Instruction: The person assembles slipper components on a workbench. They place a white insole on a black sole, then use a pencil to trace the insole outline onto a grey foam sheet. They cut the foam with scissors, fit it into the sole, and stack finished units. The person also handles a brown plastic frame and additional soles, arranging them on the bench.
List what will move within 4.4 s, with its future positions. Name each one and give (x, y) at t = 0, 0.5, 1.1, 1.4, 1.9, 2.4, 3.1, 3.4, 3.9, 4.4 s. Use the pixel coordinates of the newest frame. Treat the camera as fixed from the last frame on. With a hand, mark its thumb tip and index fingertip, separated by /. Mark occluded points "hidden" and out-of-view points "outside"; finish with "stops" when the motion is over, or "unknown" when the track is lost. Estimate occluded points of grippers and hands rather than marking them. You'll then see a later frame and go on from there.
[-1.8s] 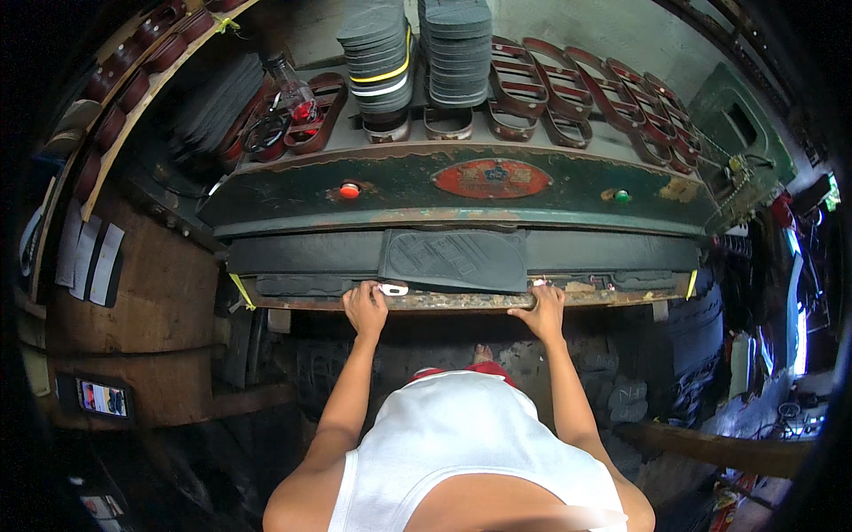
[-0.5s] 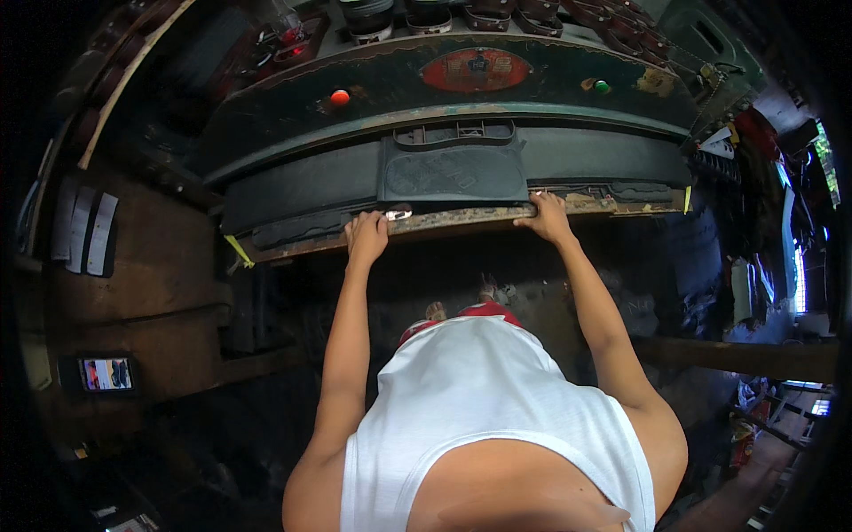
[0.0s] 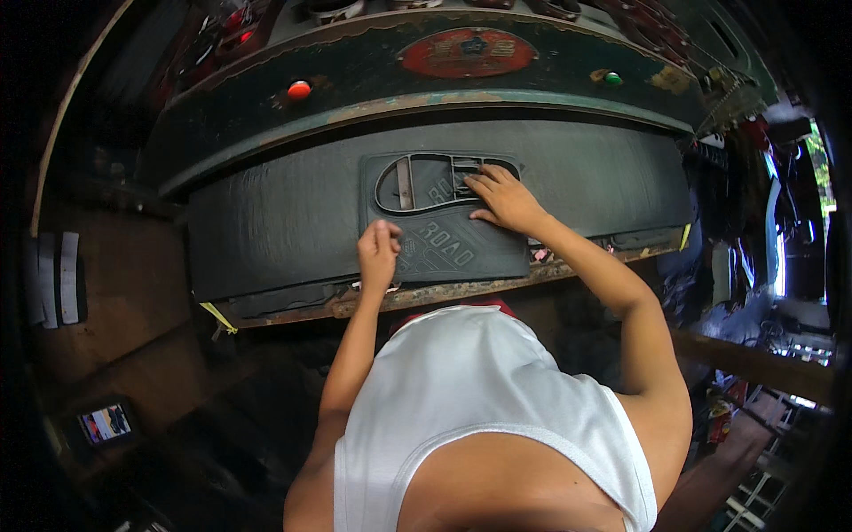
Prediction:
dark grey embossed rubber sheet: (443, 223) (439, 235) (423, 234) (423, 234) (423, 234) (441, 239) (484, 213) (465, 243) (471, 239) (476, 239)
sole-shaped metal cutting die: (443, 182) (463, 169) (457, 193) (574, 175) (601, 197) (594, 206) stops
dark rubber sole embossed ROAD: hidden (459, 183) (408, 224) (304, 234) (325, 236) stops
black-handled scissors: hidden hidden hidden hidden hidden (213, 38) (271, 229) (384, 254) (426, 249) (428, 246)
left hand: (380, 225)/(395, 239) (411, 236)/(416, 248) (393, 241)/(370, 225) (296, 284)/(300, 283) (199, 189)/(208, 187) (209, 44)/(194, 38) (284, 213)/(289, 189) (403, 235)/(404, 224) (448, 226)/(448, 227) (449, 227)/(451, 228)
right hand: (474, 210)/(479, 188) (488, 148)/(484, 169) (449, 217)/(449, 175) (576, 194)/(577, 175) (599, 220)/(608, 199) (470, 251)/(471, 209) (498, 254)/(503, 246) (463, 269)/(484, 261) (458, 205)/(468, 170) (454, 201)/(468, 175)

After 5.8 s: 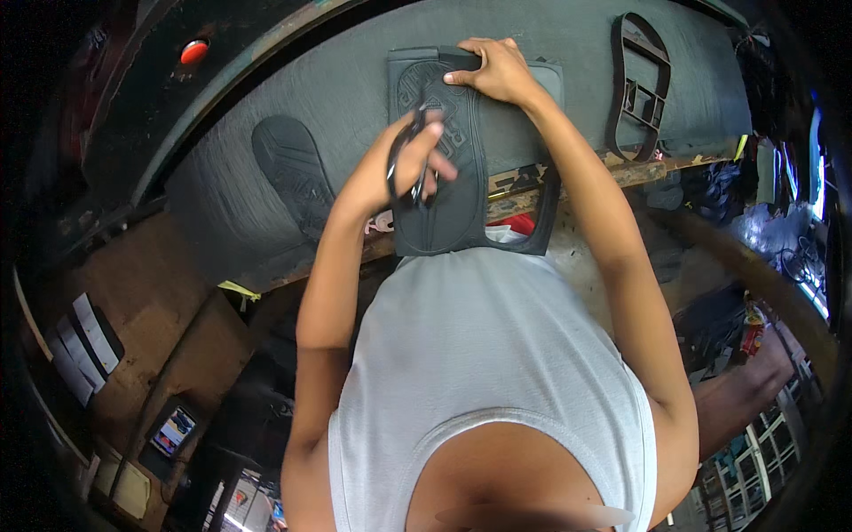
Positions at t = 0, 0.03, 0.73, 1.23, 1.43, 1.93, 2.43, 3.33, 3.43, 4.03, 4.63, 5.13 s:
dark grey embossed rubber sheet: (474, 150) (474, 149) (414, 118) (409, 142) (405, 153) (403, 154) (403, 156) (384, 122) (366, 129) (449, 80) (461, 81) (456, 82)
sole-shaped metal cutting die: (639, 88) (639, 88) (639, 88) (639, 88) (639, 88) (639, 88) (639, 88) (639, 88) (639, 88) (639, 88) (638, 69) (537, 55)
black-handled scissors: (415, 149) (401, 161) (232, 268) (409, 159) (432, 135) (435, 130) (435, 122) (244, 190) stops
left hand: (442, 117)/(438, 118) (428, 128)/(426, 124) (220, 245)/(225, 215) (428, 138)/(435, 132) (447, 124)/(454, 117) (448, 119)/(460, 119) (454, 108)/(462, 112) (253, 192)/(232, 191) (252, 190)/(231, 186) (294, 180)/(273, 162) (391, 167)/(360, 140) (325, 168)/(306, 141)
right hand: (448, 80)/(458, 47) (448, 79)/(458, 48) (530, 231)/(535, 228) (467, 74)/(479, 31) (456, 86)/(465, 46) (459, 79)/(465, 55) (459, 78)/(465, 64) (388, 245)/(369, 258) (378, 252)/(360, 271) (367, 204)/(356, 170) (607, 84)/(644, 88) (574, 105)/(585, 80)

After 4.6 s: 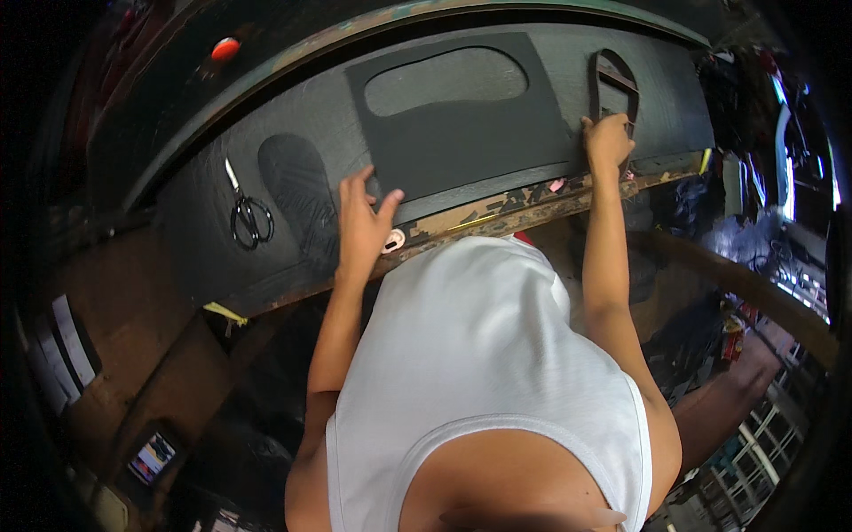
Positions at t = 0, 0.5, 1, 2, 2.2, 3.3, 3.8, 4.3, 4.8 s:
dark grey embossed rubber sheet: (458, 117) (453, 119) (453, 119) (437, 128) (437, 128) (460, 124) (458, 124) (444, 126) (437, 124)
sole-shaped metal cutting die: (614, 104) (532, 94) (476, 139) (474, 141) (463, 148) (471, 137) stops
left hand: (397, 194)/(367, 167) (337, 190)/(319, 162) (402, 194)/(384, 181) (388, 202)/(373, 193) (389, 201)/(373, 192) (404, 192)/(373, 178) (403, 192)/(374, 155) (391, 192)/(375, 154) (377, 193)/(365, 156)
right hand: (586, 118)/(619, 120) (562, 138)/(572, 115) (512, 169)/(523, 131) (517, 179)/(556, 135) (517, 179)/(556, 135) (530, 169)/(568, 125) (529, 168)/(562, 126) (526, 169)/(556, 130) (521, 169)/(564, 121)

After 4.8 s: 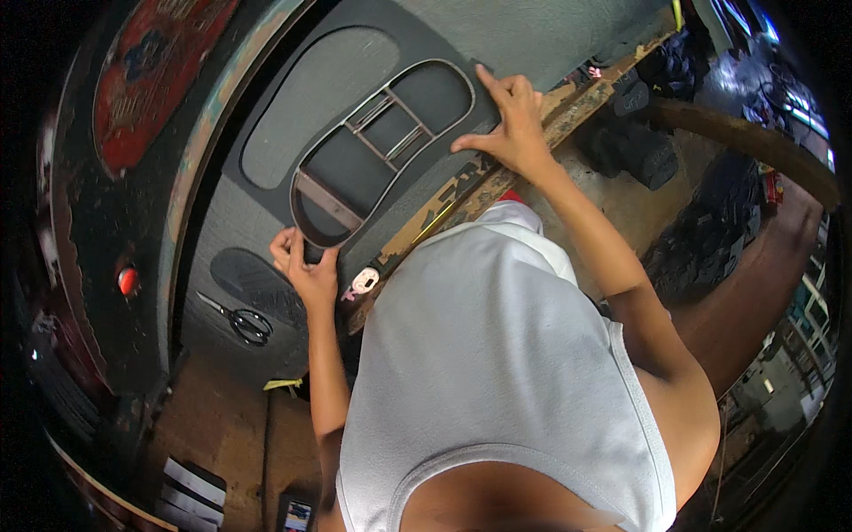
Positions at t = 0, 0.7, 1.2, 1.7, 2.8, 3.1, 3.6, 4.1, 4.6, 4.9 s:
dark grey embossed rubber sheet: (357, 130) (356, 125) (385, 167) stops
sliding press table with grey mat: (373, 146) (373, 146) (373, 146) (373, 146) (373, 146) (373, 146) (388, 170) (388, 143) (374, 116) (361, 105)
left hand: (336, 244)/(303, 222) (325, 245)/(294, 226) (153, 347)/(138, 360) (186, 387)/(168, 406) (217, 385)/(197, 401) (287, 347)/(272, 347) (380, 253)/(370, 250) (375, 251)/(365, 245) (366, 241)/(357, 235) (359, 234)/(347, 228)

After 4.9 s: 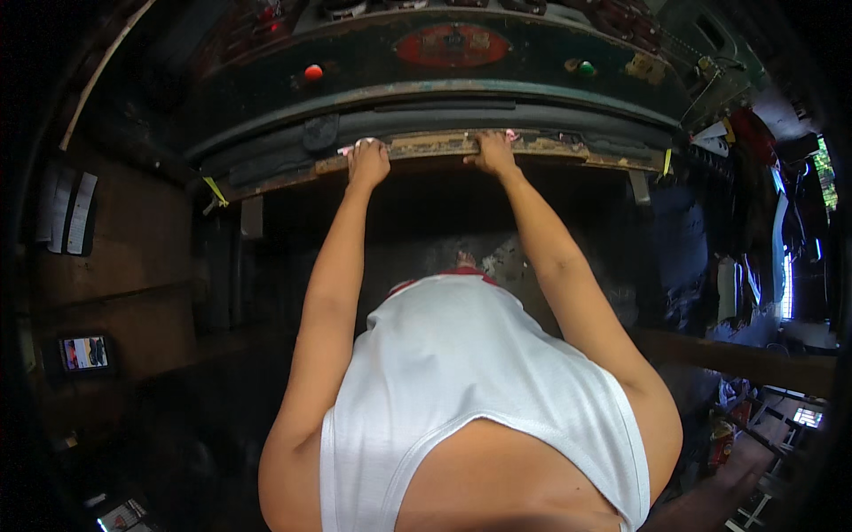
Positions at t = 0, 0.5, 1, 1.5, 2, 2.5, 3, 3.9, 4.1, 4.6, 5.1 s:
dark grey embossed rubber sheet: (446, 106) (446, 106) (446, 106) (430, 87) (413, 73) (413, 73) (413, 73) (413, 73) (419, 76) (433, 78) (410, 58)
sole-shaped metal cutting die: (447, 80) (447, 80) (447, 80) (453, 36) (509, 61) (462, 77) (498, 85) (554, 89) (554, 96) stops
dark rubber sole embossed ROAD: (319, 134) (319, 134) (319, 134) (319, 134) (319, 134) (319, 134) (319, 134) (374, 89) (384, 95) (319, 95) (319, 112)
dark rubber sole embossed ROAD: hidden hidden hidden hidden (507, 66) (450, 87) (399, 87) (393, 87) (375, 89) (330, 96) hidden
sliding press table with grey mat: (439, 130) (441, 150) stops
left hand: (385, 149)/(381, 146) (381, 156)/(378, 158) (372, 98)/(366, 101) (358, 95)/(350, 107) (371, 87)/(358, 83) (439, 110)/(433, 112) (367, 107)/(365, 99) (379, 134)/(355, 104) (387, 138)/(366, 110) (323, 139)/(301, 120) (364, 118)/(353, 110)
right hand: (465, 162)/(475, 137) (472, 170)/(474, 154) (445, 111)/(456, 93) (468, 67)/(471, 74) (538, 60)/(505, 66) (453, 98)/(457, 88) (494, 98)/(503, 87) (531, 97)/(546, 89) (475, 119)/(498, 110) (522, 111)/(536, 108) (568, 60)/(564, 52)

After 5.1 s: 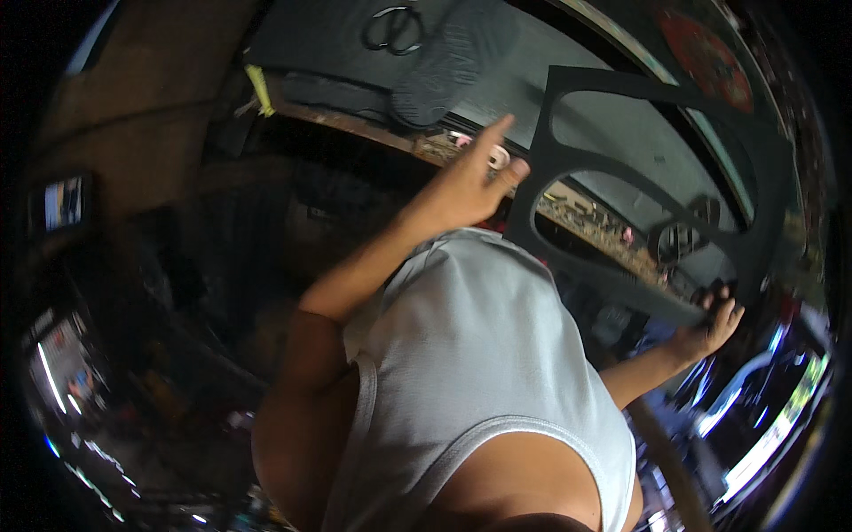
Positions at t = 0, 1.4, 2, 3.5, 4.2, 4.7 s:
dark rubber sole embossed ROAD: (450, 63) (450, 63) (526, 95) (572, 118) (589, 119) (584, 117)
thin yellow stick: (557, 203) (557, 203) hidden (530, 127) (500, 123) (546, 162)
left hand: (521, 166)/(508, 120) (342, 102)/(332, 95) (485, 122)/(474, 113) (555, 145)/(556, 92) (546, 110)/(545, 88) (577, 166)/(572, 165)
right hand: (727, 304)/(734, 288) (573, 243)/(597, 218) (518, 211)/(540, 188) (551, 171)/(554, 174) (583, 171)/(581, 163) (575, 178)/(578, 167)

